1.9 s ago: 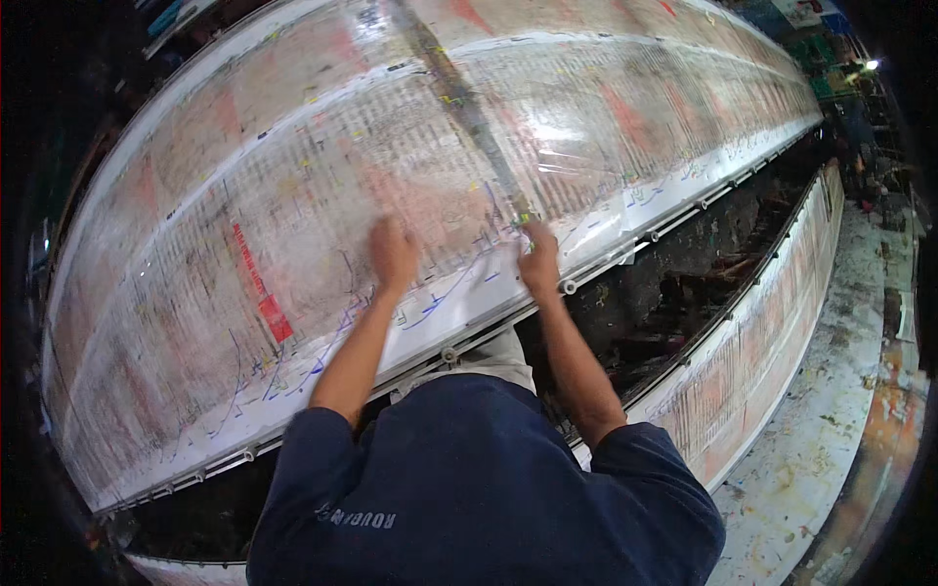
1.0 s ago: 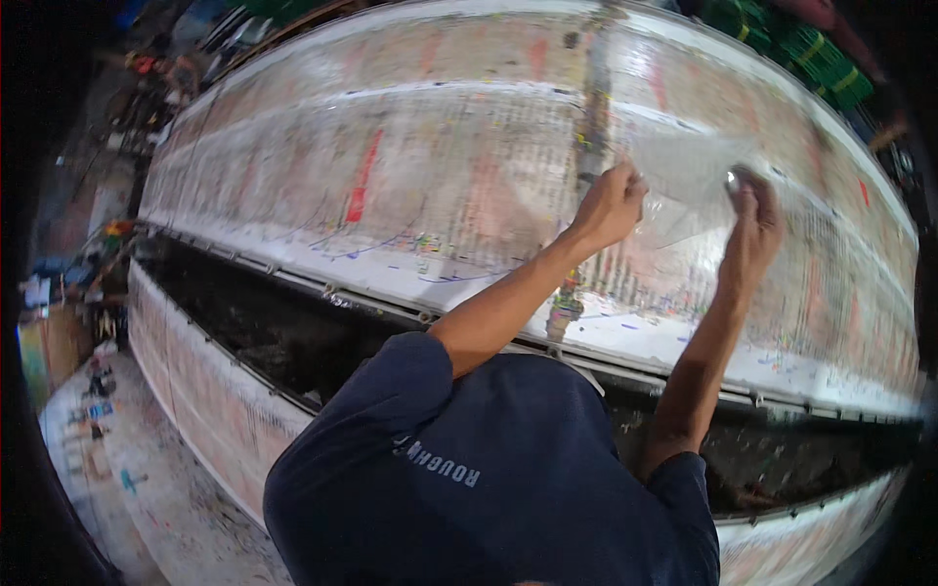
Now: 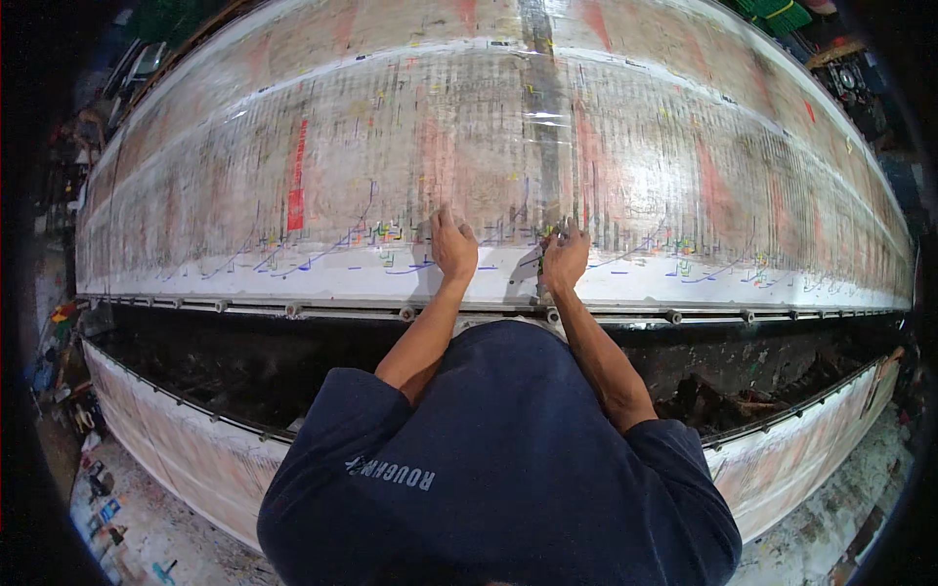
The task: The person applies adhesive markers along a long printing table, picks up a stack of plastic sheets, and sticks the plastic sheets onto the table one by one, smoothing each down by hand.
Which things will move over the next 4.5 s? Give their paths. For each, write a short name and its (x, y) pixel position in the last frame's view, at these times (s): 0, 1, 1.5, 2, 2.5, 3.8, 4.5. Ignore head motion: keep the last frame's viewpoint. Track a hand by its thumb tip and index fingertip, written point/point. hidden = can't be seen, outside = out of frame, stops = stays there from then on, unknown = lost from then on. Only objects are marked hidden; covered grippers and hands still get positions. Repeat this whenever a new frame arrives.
clear plastic sheet: (506, 158) (489, 159) (488, 159) (487, 165) (476, 173) (421, 115) (524, 152)
clear plastic sheet: (510, 158) (495, 159) (496, 159) (530, 154) (693, 192) (672, 205) (672, 205)
left hand: (463, 224)/(451, 205) (433, 216)/(460, 220) (464, 220)/(468, 227) (457, 225)/(456, 228) (442, 229)/(444, 230) (328, 15)/(313, 4) (470, 169)/(441, 161)
right hand: (558, 236)/(572, 219) (470, 226)/(477, 228) (474, 226)/(477, 229) (568, 186)/(565, 185) (751, 236)/(755, 246) (504, 153)/(506, 155) (567, 201)/(563, 200)

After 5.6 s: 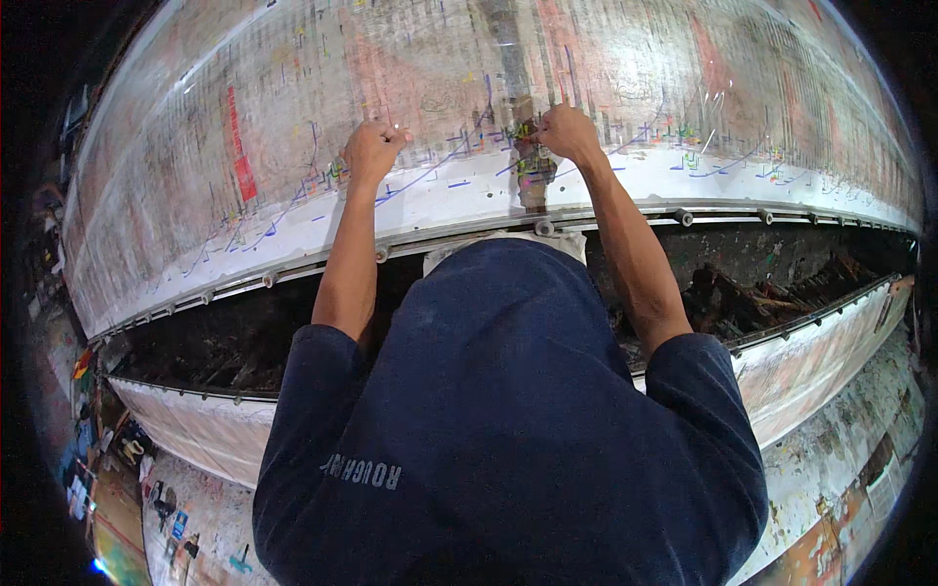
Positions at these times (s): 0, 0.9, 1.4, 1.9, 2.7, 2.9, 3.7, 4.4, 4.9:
clear plastic sheet: (451, 76) (451, 78) (451, 77) (446, 56) (432, 29) (429, 28) (461, 41) stops
clear plastic sheet: (667, 91) (667, 91) (667, 91) (667, 91) (667, 91) (667, 91) (675, 90) (762, 110) (735, 104)
left hand: (411, 138)/(396, 142) (418, 143)/(402, 144) (420, 149)/(404, 143) (484, 136)/(461, 111) (496, 142)/(465, 100) (497, 144)/(468, 100) (473, 120)/(453, 90) (738, 113)/(723, 135) (731, 82)/(729, 76)
right hand: (539, 133)/(550, 133) (544, 137)/(555, 136) (545, 139)/(555, 136) (528, 106)/(533, 108) (471, 73)/(483, 43) (440, 28)/(420, 2) (651, 135)/(651, 127) (754, 167)/(767, 158) (722, 150)/(715, 150)

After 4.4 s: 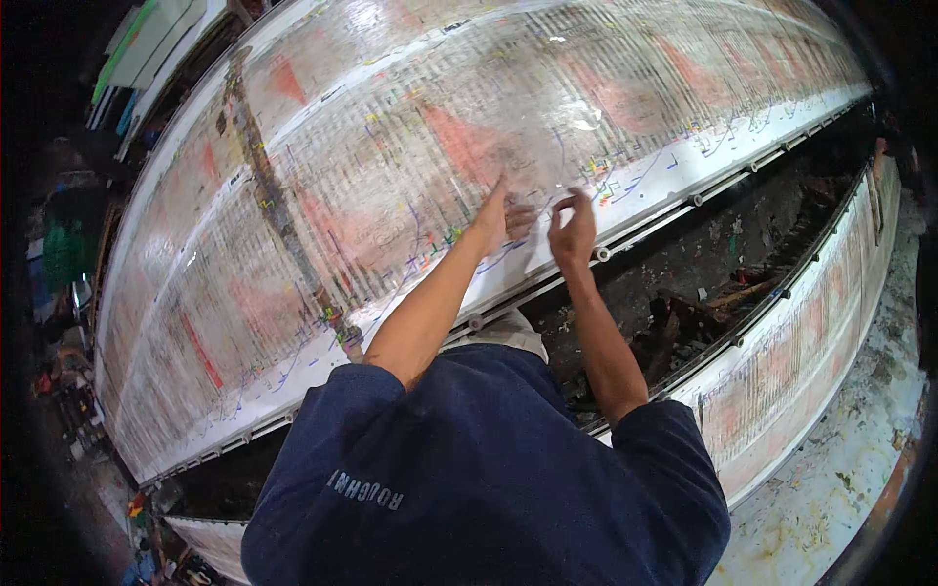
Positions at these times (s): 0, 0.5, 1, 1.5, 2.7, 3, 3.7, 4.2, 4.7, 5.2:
clear plastic sheet: (542, 139) (487, 171) (374, 203) (376, 218) (378, 228) (375, 226) (349, 212) (362, 196) stops
left hand: (503, 172)/(522, 197) (452, 162)/(462, 149) (345, 256)/(343, 259) (365, 278)/(354, 286) (367, 281)/(357, 290) (376, 271)/(357, 260) (401, 266)/(375, 246) (392, 259)/(371, 242) (346, 352)/(344, 346) (290, 473)/(282, 444)
right hand: (560, 210)/(567, 191) (501, 226)/(508, 224) (435, 221)/(443, 224) (458, 247)/(465, 236) (463, 238)/(469, 235) (463, 245)/(463, 218) (346, 173)/(334, 151) (405, 267)/(390, 241) (396, 245)/(389, 231) (294, 487)/(282, 480)

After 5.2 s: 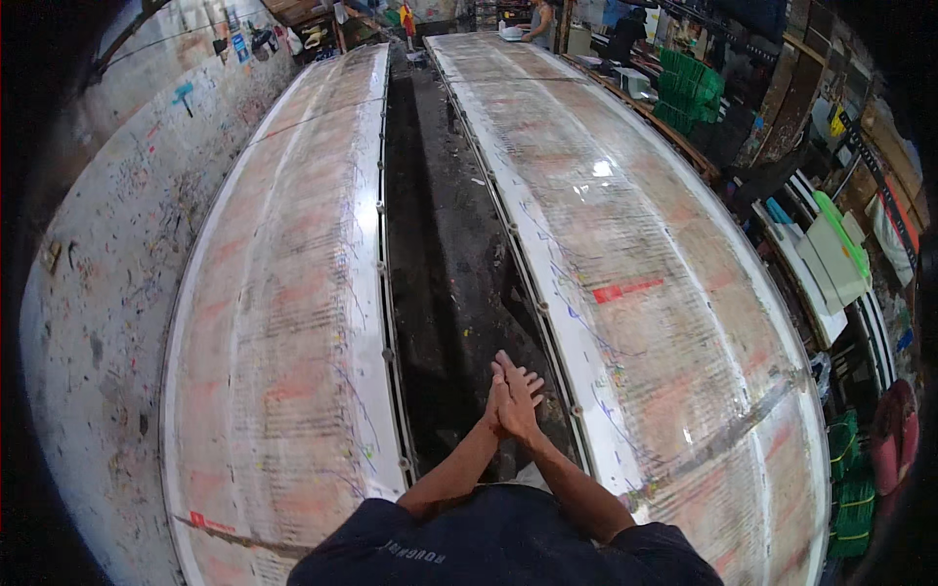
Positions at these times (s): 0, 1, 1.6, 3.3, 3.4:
left hand: (501, 369)/(529, 366) (386, 244)/(387, 251) (409, 132)/(410, 138) (396, 72)/(396, 73) (398, 69)/(398, 70)
right hand: (498, 380)/(504, 359) (433, 210)/(435, 215) (435, 141)/(439, 144) (408, 57)/(409, 59) (411, 56)/(412, 57)

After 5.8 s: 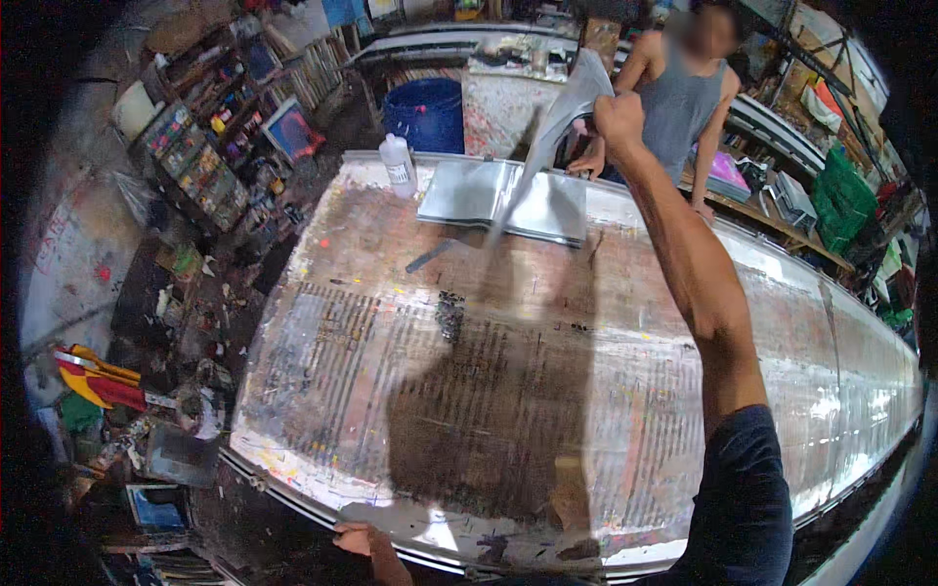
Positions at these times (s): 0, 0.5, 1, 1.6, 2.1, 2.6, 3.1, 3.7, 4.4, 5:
stack of translucent plastic sheets: (554, 135) (855, 385) hidden (822, 578) (843, 534) (862, 513) (870, 501) hidden hidden hidden
left hand: (333, 517)/(342, 521) (726, 454)/(710, 393) (807, 574)/(807, 570) (823, 562)/(816, 564) (841, 508)/(836, 507) (856, 499)/(851, 501) (869, 486)/(865, 487) unknown

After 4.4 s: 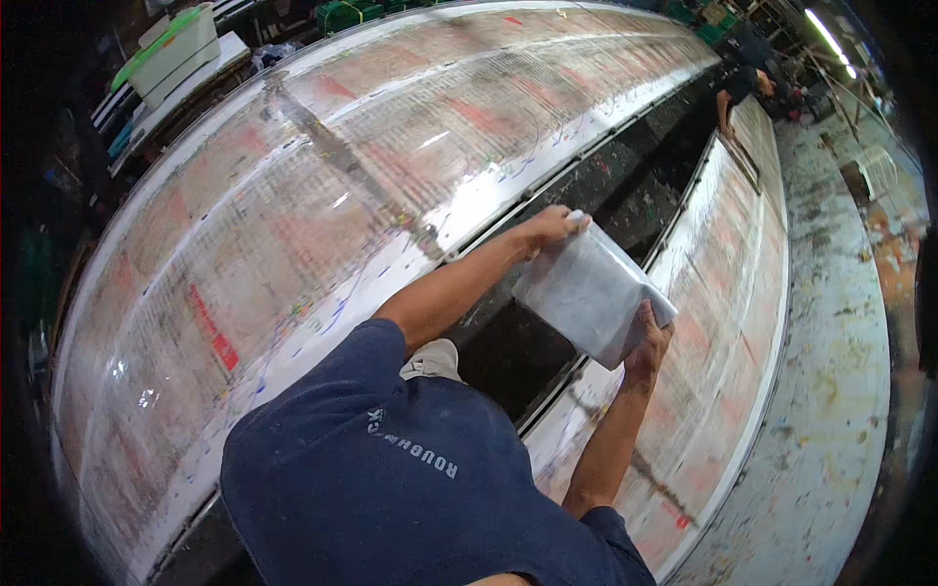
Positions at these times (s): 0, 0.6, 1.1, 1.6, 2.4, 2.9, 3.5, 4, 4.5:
stack of translucent plastic sheets: (594, 290) (682, 171) (652, 75) (609, 109) (612, 100) stops
clear plastic sheet: hidden hidden hidden hidden hidden (619, 97) (594, 45) (514, 50) (473, 60)
left hand: (588, 220)/(579, 229) (670, 127)/(668, 124) (641, 44)/(637, 41) (600, 124)/(584, 120) (607, 129)/(589, 113) (605, 128)/(588, 119) (566, 60)/(568, 64) (474, 38)/(471, 41) (422, 41)/(420, 45)
right hand: (645, 300)/(647, 295) (722, 174)/(718, 172) (680, 66)/(675, 69) (633, 127)/(636, 130) (632, 126)/(642, 116) (636, 110)/(637, 109) (624, 48)/(619, 52) (547, 27)/(535, 27) (502, 34)/(494, 28)

